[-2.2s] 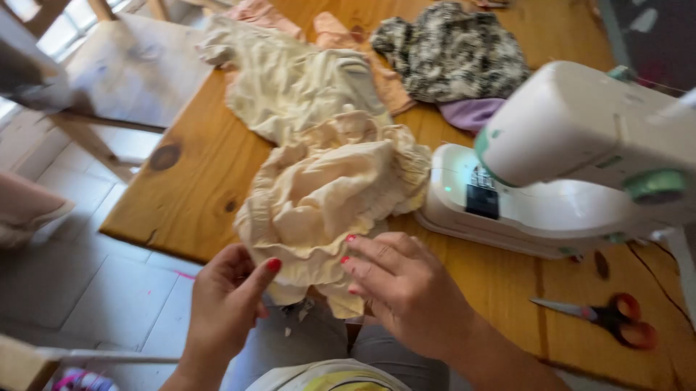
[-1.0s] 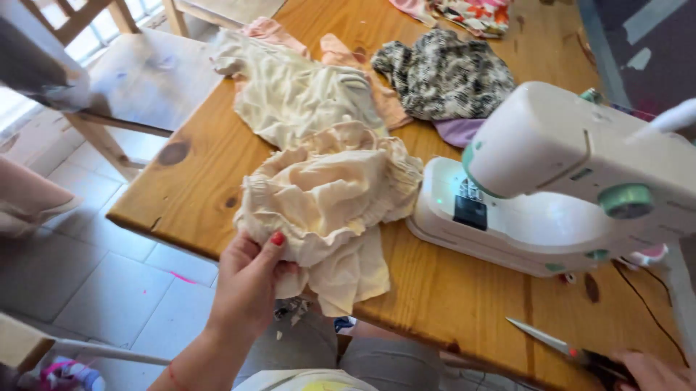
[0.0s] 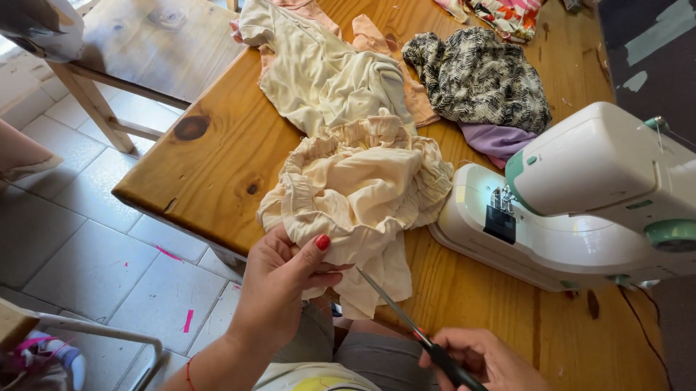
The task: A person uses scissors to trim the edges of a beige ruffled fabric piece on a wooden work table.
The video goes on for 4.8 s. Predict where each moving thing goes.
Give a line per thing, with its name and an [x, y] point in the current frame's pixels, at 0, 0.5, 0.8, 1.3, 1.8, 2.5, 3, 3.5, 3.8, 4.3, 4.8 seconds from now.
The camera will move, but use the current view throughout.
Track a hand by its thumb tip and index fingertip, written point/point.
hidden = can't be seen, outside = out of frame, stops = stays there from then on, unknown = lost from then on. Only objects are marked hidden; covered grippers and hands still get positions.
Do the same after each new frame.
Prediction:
black and red handled scissors: [420, 337] [413, 326] [407, 316] [408, 309] [406, 303] [410, 302] [412, 324] [441, 211] [449, 212] [456, 284] [434, 362]
beige ruffled fabric piece: [353, 204] [355, 203] [354, 204] [350, 205] [350, 204] [352, 205] [352, 203] [362, 214] [372, 211] [363, 208] [370, 204]
left hand: [326, 239]/[327, 228] [338, 254]/[331, 245] [345, 261]/[345, 245] [346, 270]/[346, 250] [351, 278]/[349, 256] [348, 294]/[351, 263] [328, 233]/[321, 240] [386, 274]/[382, 276] [391, 271]/[391, 273] [392, 269]/[389, 271] [399, 264]/[398, 259]
right hand: outside/[422, 369] [440, 369]/[411, 359] [431, 360]/[410, 353] [428, 353]/[414, 353] [428, 348]/[412, 343] [428, 350]/[416, 341] [432, 381]/[415, 355] [406, 252]/[419, 232] [408, 255]/[418, 239] [456, 350]/[443, 320] outside

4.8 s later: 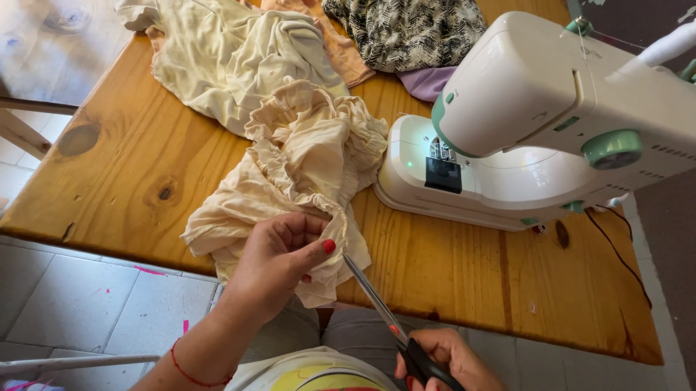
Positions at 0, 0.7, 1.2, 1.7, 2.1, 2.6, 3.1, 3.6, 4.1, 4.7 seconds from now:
black and red handled scissors: [396, 331] [387, 318] [384, 311] [386, 313] [385, 303] [387, 302] [390, 297] [398, 300] [361, 200] [390, 207]
beige ruffled fabric piece: [291, 185] [292, 184] [293, 185] [292, 184] [292, 186] [292, 186] [290, 187] [289, 188] [288, 188] [292, 199]
left hand: [335, 242]/[337, 236] [339, 246]/[340, 239] [344, 247]/[343, 238] [343, 246]/[339, 234] [346, 248]/[342, 235] [344, 253]/[336, 236] [342, 257]/[335, 238] [340, 259]/[333, 236] [335, 270]/[332, 245] [256, 164]/[280, 164]
right hand: [422, 361]/[397, 376] [397, 349]/[384, 364] [399, 346]/[376, 356] [397, 344]/[383, 355] [399, 342]/[380, 345] [399, 336]/[386, 346] [389, 330]/[391, 338] [414, 341]/[402, 337] [347, 251]/[361, 212] [366, 249]/[377, 222]

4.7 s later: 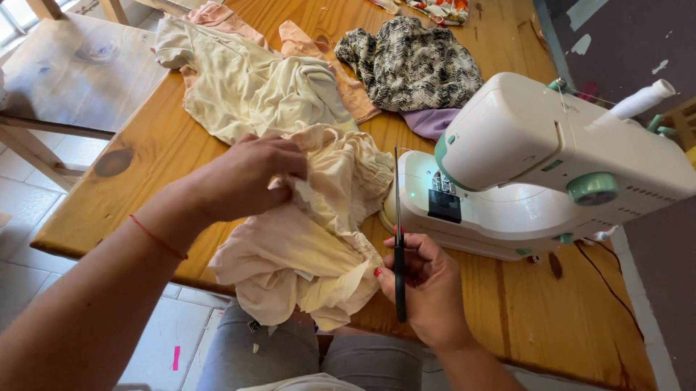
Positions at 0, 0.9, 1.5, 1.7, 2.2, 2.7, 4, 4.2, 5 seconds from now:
black and red handled scissors: [399, 234] [381, 250] [375, 262] [377, 264] [409, 250] [396, 244] [432, 338] [421, 334] [415, 332]
beige ruffled fabric piece: [310, 223] [288, 217] [287, 221] [289, 220] [300, 226] [306, 223] [313, 222] stops
left hand: [279, 190]/[301, 191] [358, 245]/[348, 252] [347, 276]/[345, 280] [336, 256]/[346, 260] [362, 271]/[377, 255] [380, 268]/[394, 257] [375, 246]/[345, 240] stops
right hand: [376, 272]/[387, 247] [355, 286]/[370, 261] [350, 296]/[378, 249] [354, 295]/[378, 250] [387, 281]/[402, 247] [379, 277]/[387, 248] outside/[428, 356] [421, 387]/[434, 350] [411, 382]/[427, 349]

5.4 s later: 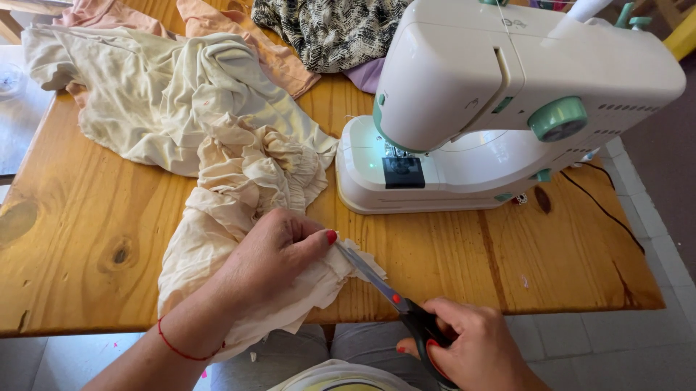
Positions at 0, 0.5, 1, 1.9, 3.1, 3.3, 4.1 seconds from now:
left hand: [333, 235]/[292, 250] [330, 246]/[336, 245] [334, 256]/[333, 257] [338, 262]/[326, 273] [339, 260]/[330, 277] [328, 248]/[330, 265] [336, 253]/[315, 274]
right hand: [401, 348]/[418, 321] [406, 344]/[423, 319] [400, 350]/[414, 315] [396, 335]/[413, 305] [407, 335]/[424, 309] [406, 338]/[422, 311] [405, 333]/[422, 306]

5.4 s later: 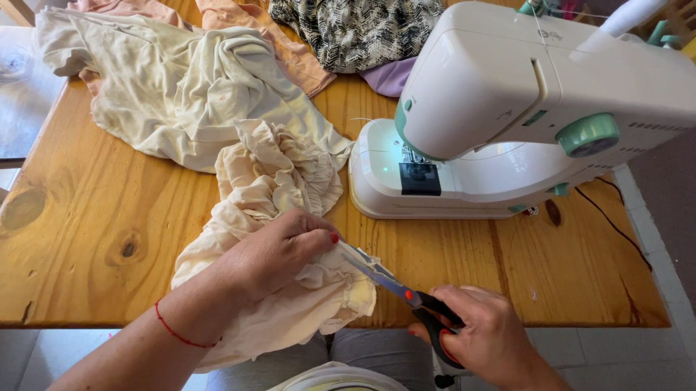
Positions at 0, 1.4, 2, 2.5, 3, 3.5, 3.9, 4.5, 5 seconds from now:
black and red handled scissors: [410, 295] [403, 289] [398, 285] [394, 281] [400, 280] [405, 281] [418, 270] [397, 234] [402, 233]
beige ruffled fabric piece: [270, 241] [269, 239] [271, 237] [270, 237] [270, 237] [271, 237] [272, 239] [277, 249] [286, 250]
left hand: [332, 237]/[304, 255] [351, 270]/[361, 262] [364, 260]/[367, 274] [367, 259]/[372, 265] [359, 265]/[353, 273] [353, 262]/[349, 272] [348, 251]/[358, 260] [322, 257]/[327, 243] [298, 248]/[311, 255]
right hand: [412, 331]/[428, 306] [404, 328]/[420, 304] [400, 325]/[412, 299] [400, 313]/[413, 296] [406, 308]/[422, 282] [422, 301]/[433, 288] [413, 327]/[421, 285] [379, 276]/[384, 242] [393, 269]/[396, 239]

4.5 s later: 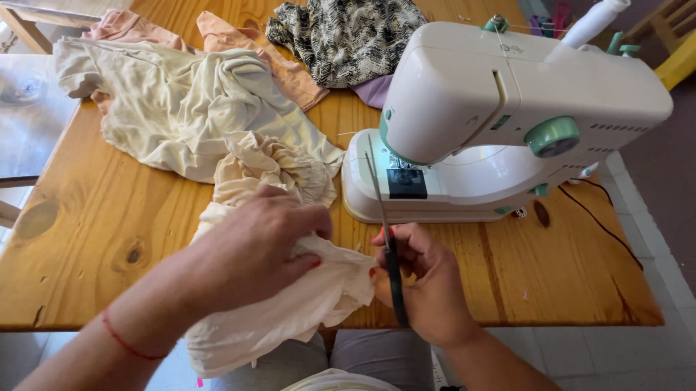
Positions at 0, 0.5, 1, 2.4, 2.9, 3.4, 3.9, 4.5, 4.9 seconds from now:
black and red handled scissors: [388, 237] [394, 236] [400, 234] [408, 287] stops
beige ruffled fabric piece: [274, 252] [284, 254] stops
left hand: [316, 259]/[320, 245] [294, 251]/[307, 258] [351, 269]/[363, 246] [352, 244]/[346, 261] [342, 237]/[343, 259] [343, 231]/[311, 249] [346, 231]/[311, 247] [347, 227]/[311, 249] [351, 226]/[312, 248]
right hand: [372, 277]/[376, 245] [386, 271]/[388, 242] [391, 275]/[393, 246] [410, 326]/[426, 299] [416, 319]/[435, 299] [427, 317]/[433, 297] [419, 324]/[431, 297] [416, 328]/[430, 298] [418, 321]/[432, 297]

